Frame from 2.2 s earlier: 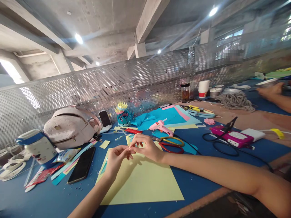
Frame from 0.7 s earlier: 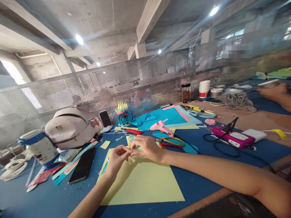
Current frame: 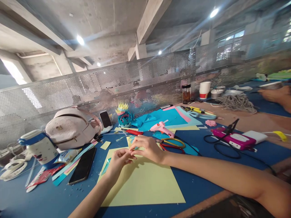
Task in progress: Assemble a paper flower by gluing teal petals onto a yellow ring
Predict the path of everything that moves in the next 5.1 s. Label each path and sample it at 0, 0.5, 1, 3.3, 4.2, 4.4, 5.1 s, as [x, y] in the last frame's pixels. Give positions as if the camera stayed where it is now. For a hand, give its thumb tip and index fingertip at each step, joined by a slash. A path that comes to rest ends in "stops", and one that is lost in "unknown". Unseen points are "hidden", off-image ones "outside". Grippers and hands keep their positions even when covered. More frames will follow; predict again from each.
left hand: [133, 150]/[136, 154] [132, 152]/[136, 147] [128, 153]/[133, 147] [118, 142]/[120, 138] [126, 146]/[126, 148] [127, 147]/[127, 149] [133, 150]/[132, 150]
right hand: [131, 153]/[130, 151] [133, 147]/[132, 148] [133, 149]/[134, 149] unknown

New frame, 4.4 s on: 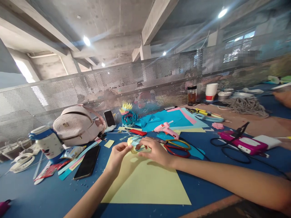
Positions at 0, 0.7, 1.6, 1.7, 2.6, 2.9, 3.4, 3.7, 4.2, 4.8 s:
yellow and teal paper flower ring: [135, 143] [137, 144] [138, 145] [137, 146] [136, 146] [136, 146] [135, 145] [134, 146] [138, 148] [140, 147]
left hand: [132, 146]/[132, 147] [138, 149]/[138, 149] [138, 149]/[137, 150] [137, 148]/[136, 149] [133, 145]/[135, 147] [131, 144]/[134, 144] [122, 138]/[136, 142] [128, 141]/[135, 142] [135, 146]/[138, 144] [139, 152]/[139, 143]
right hand: [137, 154]/[137, 150] [138, 150]/[139, 151] [141, 149]/[140, 148] [141, 148]/[140, 148] [141, 151]/[141, 151] [141, 150]/[140, 149] [141, 150]/[138, 149] [143, 149]/[138, 151] [150, 147]/[140, 150] [144, 139]/[141, 144]

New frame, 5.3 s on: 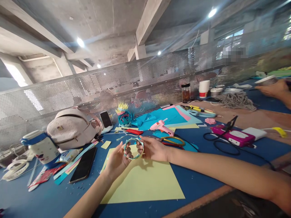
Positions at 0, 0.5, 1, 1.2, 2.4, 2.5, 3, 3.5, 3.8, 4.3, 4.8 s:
yellow and teal paper flower ring: [134, 148] [134, 151] [138, 152] [138, 157] [152, 173] [155, 174] [138, 151] [129, 142] [132, 144] [134, 147] [136, 148]
left hand: [125, 141]/[129, 144] [127, 144]/[128, 147] [128, 145]/[133, 147] [130, 147]/[134, 152] [148, 163]/[152, 174] [151, 166]/[158, 178] [126, 154]/[134, 163] [127, 145]/[130, 147] [130, 145]/[134, 148] [131, 151]/[136, 152] [133, 151]/[138, 153]
right hand: [139, 136]/[139, 143] [138, 140]/[140, 144] [139, 141]/[143, 145] [138, 143]/[142, 150] [134, 147]/[135, 155] [133, 150]/[134, 157] [143, 145]/[141, 148] [161, 126]/[162, 127] [156, 124]/[156, 122] [154, 126]/[155, 126] [155, 123]/[156, 124]

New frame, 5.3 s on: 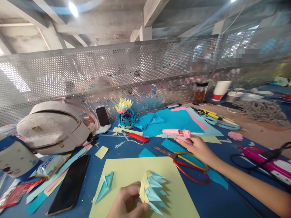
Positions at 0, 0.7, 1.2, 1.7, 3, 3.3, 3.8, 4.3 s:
yellow and teal paper flower ring: [152, 191] [132, 162] [132, 158] [134, 159] [134, 173] [132, 177] [135, 180] [136, 180]
pink hot glue gun: [180, 134] [174, 150] [180, 148] [183, 158] [181, 153] [175, 173] [157, 187] [157, 187]
left hand: [149, 204]/[154, 201] [131, 172]/[134, 170] [133, 169]/[135, 171] [135, 171]/[133, 174] [131, 168]/[137, 163] [129, 165]/[138, 172] [128, 166]/[139, 170] [132, 167]/[127, 182]
right hand: [176, 139]/[175, 140] [169, 149]/[176, 153] [176, 149]/[181, 152] [179, 163]/[177, 161] [176, 159]/[173, 160] [173, 179]/[180, 178] [160, 190]/[170, 189] [158, 190]/[169, 187]

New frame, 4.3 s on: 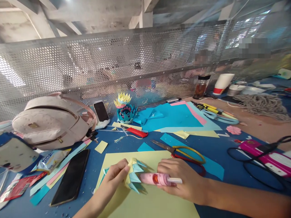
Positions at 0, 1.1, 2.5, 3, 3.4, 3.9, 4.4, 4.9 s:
yellow and teal paper flower ring: [135, 176] [134, 174] [134, 173] [134, 168] stops
pink hot glue gun: [156, 179] [154, 175] [156, 181] [158, 184] [159, 179] [161, 174] stops
left hand: [131, 163]/[126, 177] [130, 163]/[127, 176] [130, 162]/[129, 175] [127, 161]/[128, 175] [125, 161]/[127, 174] stops
right hand: [157, 184]/[168, 182] [156, 181]/[167, 180] [161, 182]/[168, 182] [163, 183]/[169, 182] [165, 177]/[170, 179] [167, 173]/[173, 176] stops

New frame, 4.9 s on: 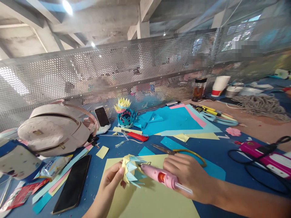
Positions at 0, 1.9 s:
yellow and teal paper flower ring: [132, 170] [126, 182]
pink hot glue gun: [160, 176] [184, 166]
left hand: [125, 166]/[128, 180] [115, 187]/[120, 194]
right hand: [166, 174]/[172, 178] [188, 181]/[187, 187]

